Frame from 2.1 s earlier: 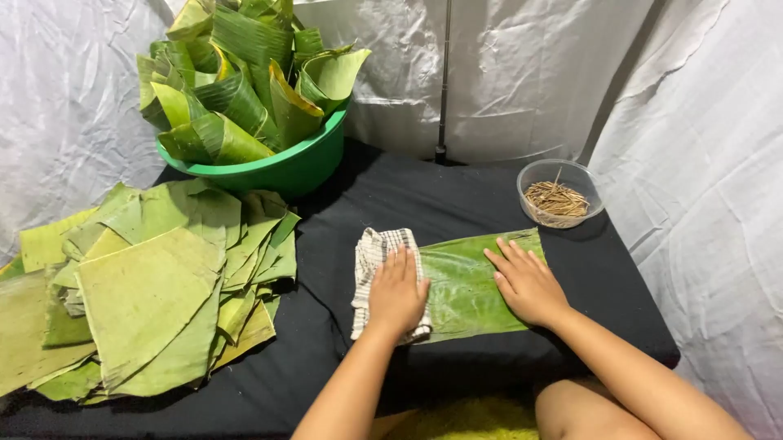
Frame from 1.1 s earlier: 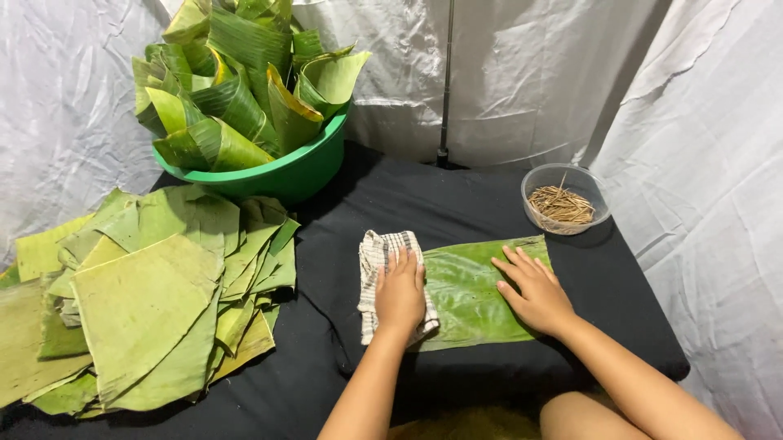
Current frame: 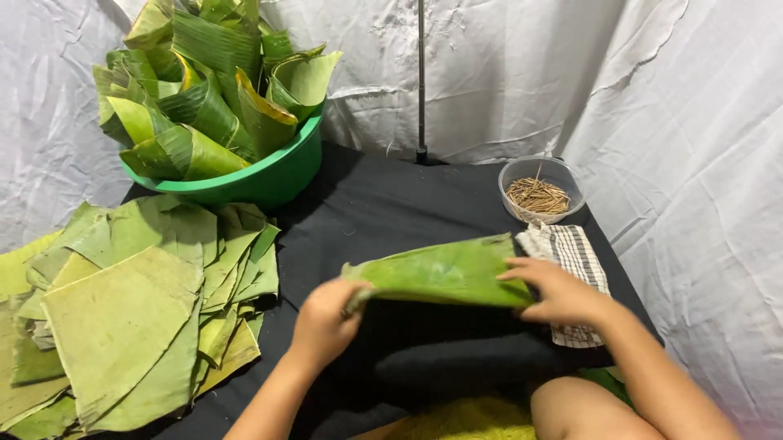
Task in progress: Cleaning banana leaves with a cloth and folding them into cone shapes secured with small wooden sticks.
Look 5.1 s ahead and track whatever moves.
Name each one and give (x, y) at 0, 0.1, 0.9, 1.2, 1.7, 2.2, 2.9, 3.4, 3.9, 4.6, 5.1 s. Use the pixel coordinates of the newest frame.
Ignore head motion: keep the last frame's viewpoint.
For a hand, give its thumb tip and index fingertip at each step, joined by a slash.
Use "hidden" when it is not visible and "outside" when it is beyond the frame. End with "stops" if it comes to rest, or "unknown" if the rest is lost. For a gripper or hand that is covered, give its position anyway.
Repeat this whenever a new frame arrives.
checkered cloth: (570, 275) (570, 275) (570, 275) (570, 275) (552, 282) (527, 262) (464, 264) (472, 251) (439, 278) (371, 299) (423, 293)
banana leaf piece: (438, 274) (434, 263) (424, 287) (426, 281) (426, 281) (426, 281) (426, 281) (426, 281) (426, 281) (426, 281) (471, 275)
left hand: (357, 309)/(367, 285) (343, 274)/(350, 264) (346, 271)/(331, 252) (350, 275)/(356, 263) (378, 301)/(367, 292) (393, 328)/(383, 273) (392, 335)/(378, 271) (391, 333)/(378, 271) (432, 297)/(421, 264) (386, 284)/(365, 253) (445, 284)/(423, 250)
right hand: (529, 317)/(502, 279) (540, 272)/(528, 263) (500, 265)/(502, 246) (540, 265)/(560, 242) (545, 274)/(553, 249) (536, 241)/(539, 219) (447, 273)/(444, 235) (476, 246)/(470, 216) (477, 267)/(471, 242) (481, 268)/(475, 247) (484, 267)/(478, 245)

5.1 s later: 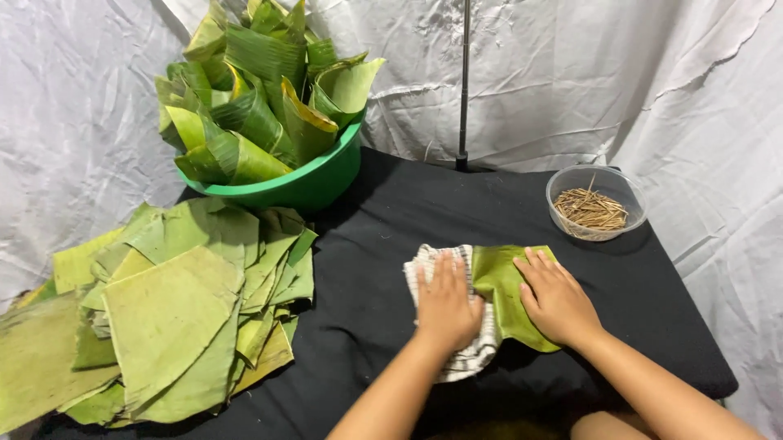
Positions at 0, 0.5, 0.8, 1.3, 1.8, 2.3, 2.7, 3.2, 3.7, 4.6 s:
checkered cloth: (455, 312) (389, 316) (465, 297) (609, 291) (614, 304) stops
banana leaf piece: (508, 293) (472, 305) (472, 305) (485, 286) (457, 285) (450, 302) (456, 279) (456, 282) (455, 287) (450, 280)
left hand: (479, 300)/(458, 263) (389, 284)/(385, 267) (473, 264)/(468, 241) (416, 294)/(383, 259) (369, 281)/(378, 248) (378, 277)/(376, 264) (390, 275)/(406, 291) (389, 272)/(404, 285) (420, 321)/(424, 272) (430, 330)/(419, 270)
right hand: (522, 284)/(516, 260) (520, 286)/(515, 263) (482, 284)/(496, 231) (640, 278)/(624, 256) (561, 254)/(561, 241) (507, 266)/(508, 266) (530, 244)/(560, 233) (484, 290)/(487, 287) (459, 299)/(444, 296) (457, 290)/(461, 285)

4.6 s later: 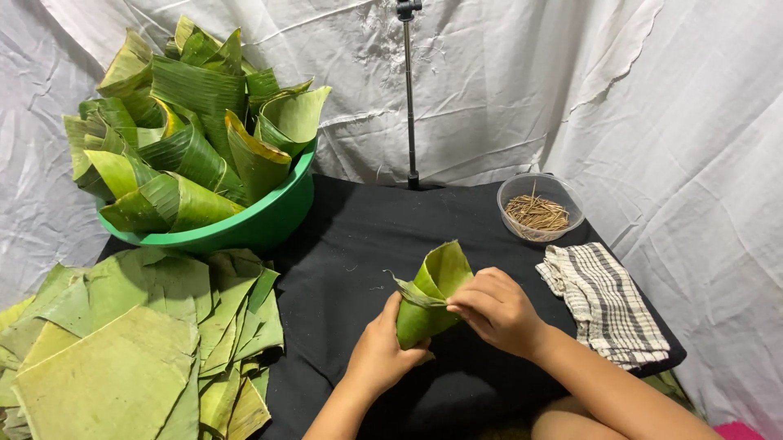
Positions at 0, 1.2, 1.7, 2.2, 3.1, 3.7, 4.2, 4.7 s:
banana leaf piece: (433, 297) (428, 293) (431, 289) (444, 308) (459, 300) (442, 306) stops
left hand: (422, 351)/(402, 291) (394, 334)/(406, 275) (392, 315)/(415, 275) (429, 363)/(420, 296) (437, 357)/(440, 337) (401, 306)/(429, 360) (421, 331)/(429, 316) (442, 353)/(412, 287)
right hand: (450, 307)/(454, 302) (456, 272)/(449, 285) (460, 268)/(437, 270) (458, 280)/(456, 302) (497, 275)/(466, 265) (465, 362)/(445, 320) (464, 309)/(451, 302) (454, 335)/(443, 317)

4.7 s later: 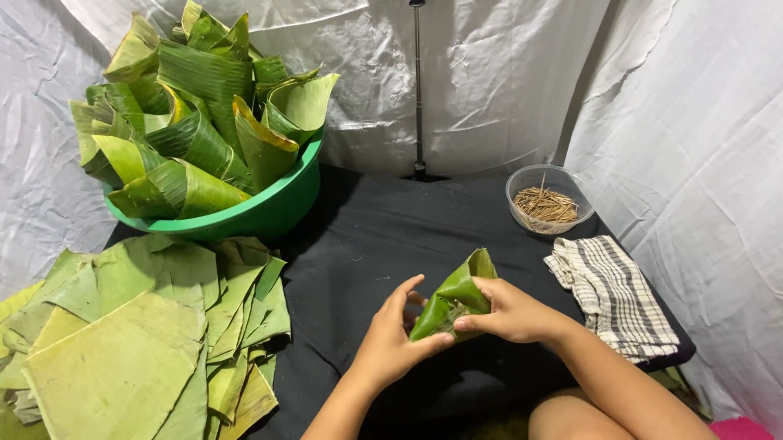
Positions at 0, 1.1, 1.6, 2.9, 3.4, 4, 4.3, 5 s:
banana leaf piece: (455, 299) (405, 290) (417, 302) (406, 290) (415, 297) (408, 309) (457, 219) (474, 219)
left hand: (450, 343)/(420, 279) (414, 300)/(390, 318) (421, 308)/(422, 301) (410, 312)/(407, 295) (419, 321)/(418, 302) (408, 334)/(404, 313) (464, 238)/(458, 228) (491, 224)/(475, 224)
right hand: (462, 327)/(451, 309) (440, 327)/(426, 245) (458, 321)/(440, 295) (510, 264)/(504, 257) (497, 271)/(493, 272) (513, 266)/(511, 261) (610, 186)/(609, 176) (536, 218)/(532, 212)

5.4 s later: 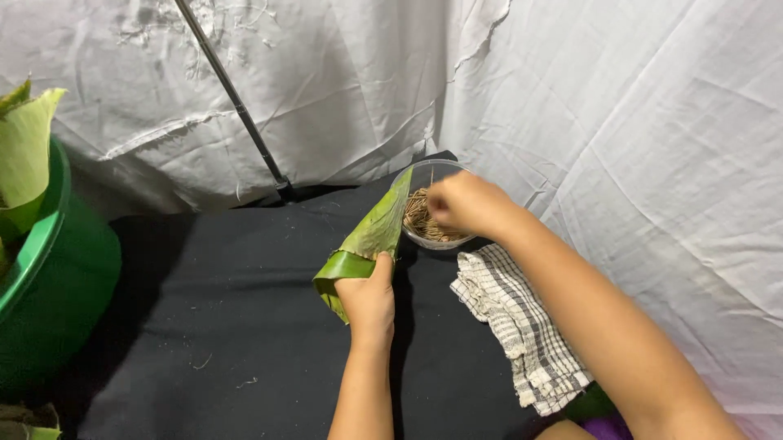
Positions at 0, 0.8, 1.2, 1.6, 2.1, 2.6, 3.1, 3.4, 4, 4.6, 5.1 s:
banana leaf piece: (367, 244) (368, 246) (370, 246) (373, 244) (371, 245) (372, 244) (380, 247) (384, 250) (399, 249) (405, 247) (367, 241)
small wooden stick: hidden (434, 209) (436, 199) (428, 188) (387, 238) (387, 249) hidden hidden hidden hidden hidden
left hand: (387, 251)/(376, 251) (385, 250)/(376, 252) (389, 251)/(378, 252) (391, 254)/(378, 252) (398, 255)/(382, 249) (398, 261)/(380, 250) (409, 254)/(398, 245) (408, 259)/(401, 255) (401, 256)/(396, 249) (382, 255)/(370, 256) (278, 273)/(295, 240)
right hand: (440, 217)/(437, 212) (441, 213)/(436, 214) (445, 208)/(438, 191) (432, 194)/(432, 185) (391, 235)/(391, 235) (387, 242)/(388, 243) (413, 219)/(412, 218) (412, 226)/(414, 226) (432, 210)/(424, 178) (470, 225)/(473, 213) (450, 261)/(447, 250)

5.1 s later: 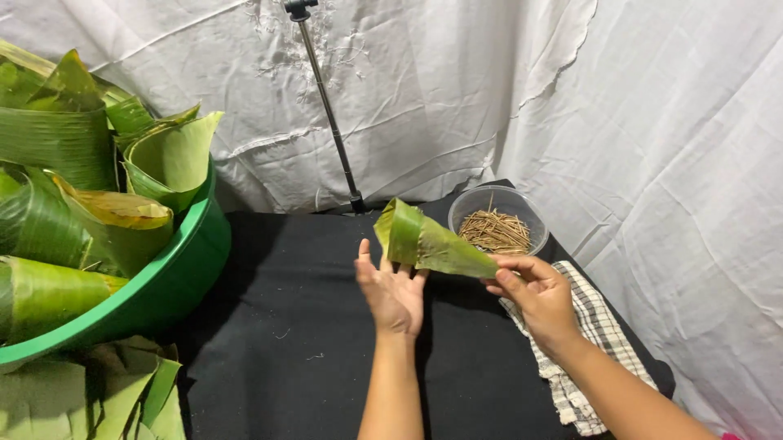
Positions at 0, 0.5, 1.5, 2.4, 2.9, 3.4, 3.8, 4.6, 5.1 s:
banana leaf piece: (428, 244) (425, 260) (423, 253) (425, 253) (415, 252) (231, 114) (115, 101) (109, 171) (109, 171)
left hand: (355, 259)/(367, 237) (402, 255)/(379, 230) (363, 248)/(373, 252) (396, 257)/(350, 245) (365, 266)/(344, 253) (272, 196)/(171, 123) (158, 158)/(44, 63) outside/(142, 422) outside/(131, 411)
right hand: (500, 269)/(498, 260) (481, 292)/(480, 271) (494, 277)/(497, 257) (497, 291)/(491, 265) (476, 305)/(479, 263) (277, 200)/(315, 101) (154, 170)/(149, 103) (206, 384)/(210, 364) (178, 388)/(174, 381)

